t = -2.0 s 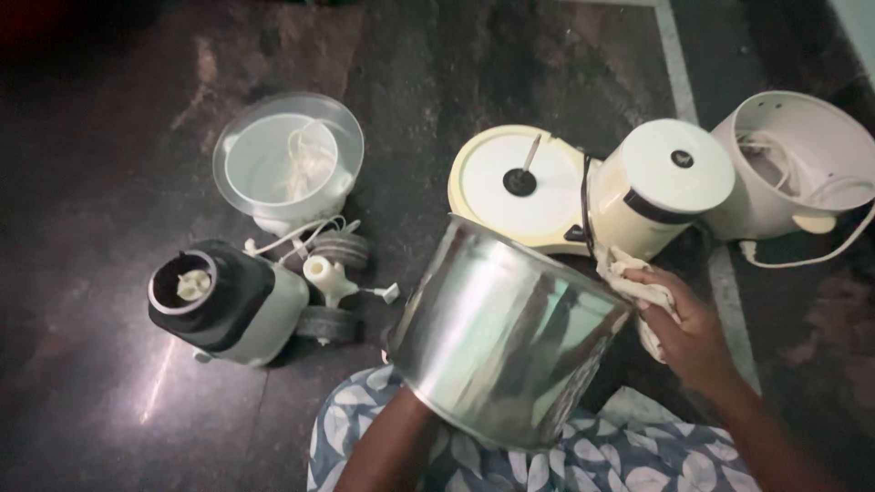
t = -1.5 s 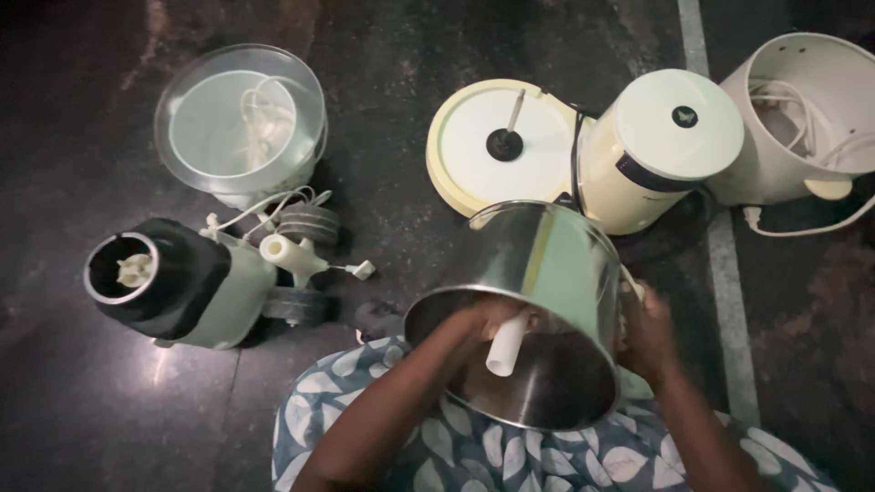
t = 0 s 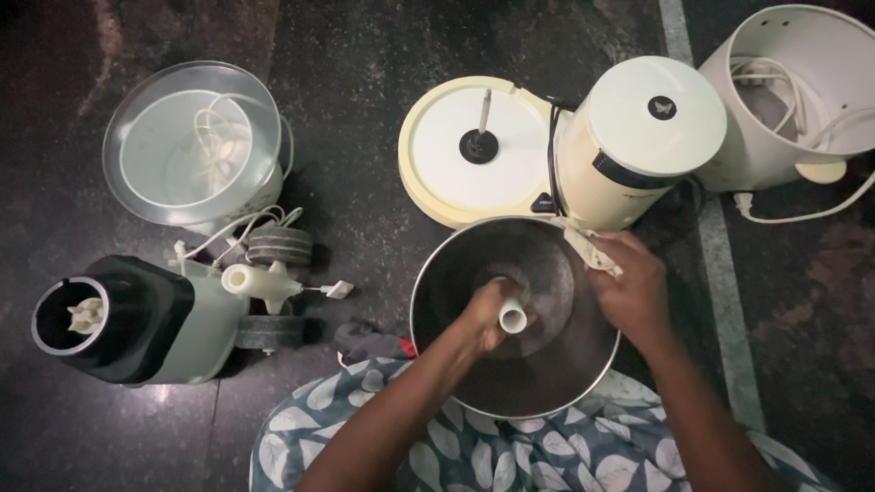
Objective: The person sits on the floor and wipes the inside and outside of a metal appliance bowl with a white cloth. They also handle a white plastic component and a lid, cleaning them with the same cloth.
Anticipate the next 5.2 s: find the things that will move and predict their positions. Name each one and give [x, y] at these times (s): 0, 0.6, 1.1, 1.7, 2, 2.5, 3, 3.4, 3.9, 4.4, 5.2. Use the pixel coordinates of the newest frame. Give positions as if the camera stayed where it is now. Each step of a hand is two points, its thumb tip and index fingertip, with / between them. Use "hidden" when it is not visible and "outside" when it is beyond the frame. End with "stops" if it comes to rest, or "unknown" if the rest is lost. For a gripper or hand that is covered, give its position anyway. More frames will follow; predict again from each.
steel grinder drum with white center tube: [515, 314] [521, 323] [525, 308] [527, 306] [530, 300] [529, 300] [534, 298] [538, 298] [532, 294] [531, 297] [531, 272]
white cloth: [589, 249] [595, 257] [601, 249] [604, 245] [559, 263] [477, 327] [517, 282] [552, 243] [574, 285] [601, 408] [626, 319]
left hand: [516, 291]/[520, 287] [523, 298]/[532, 292] [517, 289]/[530, 287] [473, 239]/[473, 212] [461, 240]/[473, 224] [458, 241]/[467, 212] [457, 245]/[472, 217] [462, 245]/[475, 219] [457, 239]/[469, 214] [454, 242]/[461, 220] [393, 230]/[386, 214]
right hand: [597, 268]/[593, 239] [595, 273]/[595, 245] [595, 267]/[600, 241] [605, 261]/[611, 237] [569, 285]/[564, 257] [486, 303]/[488, 300] [484, 349]/[481, 345] [537, 281]/[535, 265] [521, 310]/[516, 281] [609, 427]/[587, 387] [594, 309]/[603, 287]

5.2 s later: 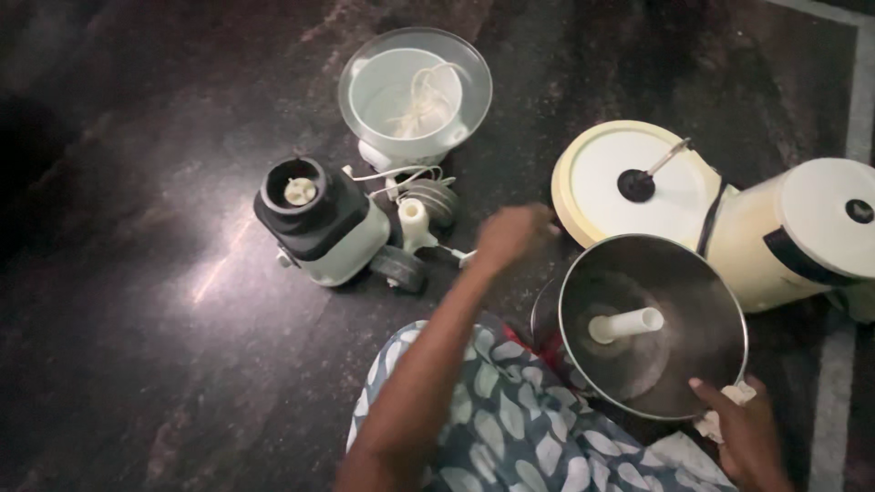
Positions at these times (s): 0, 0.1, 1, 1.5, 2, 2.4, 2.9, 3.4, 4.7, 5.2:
steel grinder drum with white center tube: [643, 327] [641, 320] [554, 257] [523, 208] [511, 195] stops
white cloth: [725, 407] [718, 401] [623, 320] [605, 239] [596, 207] [601, 198] [480, 269] [500, 274] outside [865, 175]
cream wet grinder base: [718, 219] [718, 219] [718, 219] [718, 219] [718, 219] [718, 219] [718, 219] [718, 219] [722, 229] [693, 235]
roller stone assembly with white plastic holder: [416, 235] [416, 235] [396, 273] [388, 268] [388, 269] [393, 282] stops
black and gray mixer base: [323, 223] [323, 223] [323, 223] [323, 223] [323, 223] [323, 223] [333, 228] [343, 221] [336, 216] [336, 216]
left hand: [552, 236]/[547, 221] [492, 209]/[479, 184] [399, 283]/[403, 258] [390, 283]/[399, 258] [386, 281]/[395, 245] [348, 214]/[321, 181] [291, 174]/[297, 159] [307, 183]/[309, 168] [679, 186]/[663, 183] [676, 163]/[663, 175]
right hand: [695, 385]/[708, 370] [690, 382]/[702, 365] [604, 308]/[613, 286] [584, 239]/[596, 209] [572, 208]/[577, 179] [577, 215]/[604, 182] [484, 275]/[466, 251] [508, 280]/[486, 260] [859, 230]/outside [840, 181]/outside

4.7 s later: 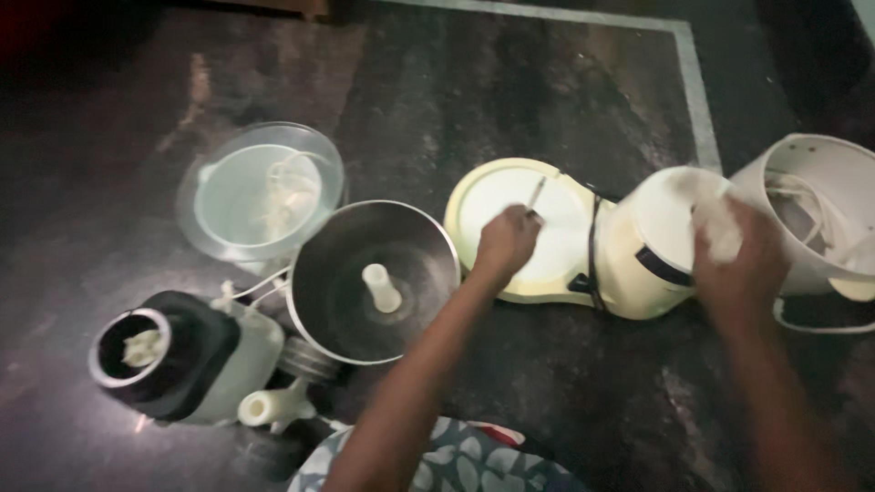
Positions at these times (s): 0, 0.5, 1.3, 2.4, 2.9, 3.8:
white cloth: [716, 225] [695, 164] [710, 194] [732, 263] [743, 290] [749, 275]
cream wet grinder base: [602, 239] [587, 241] [599, 268] [601, 330] [600, 353] [590, 344]
left hand: [540, 221]/[528, 218] [541, 190]/[536, 202] [559, 220]/[548, 240] [558, 277]/[551, 302] [556, 298]/[551, 323] [608, 357]/[602, 352]
right hand: [696, 227]/[726, 205] [677, 175]/[709, 167] [692, 206]/[722, 201] [710, 268]/[733, 261] [718, 295]/[754, 296] [731, 274]/[766, 273]

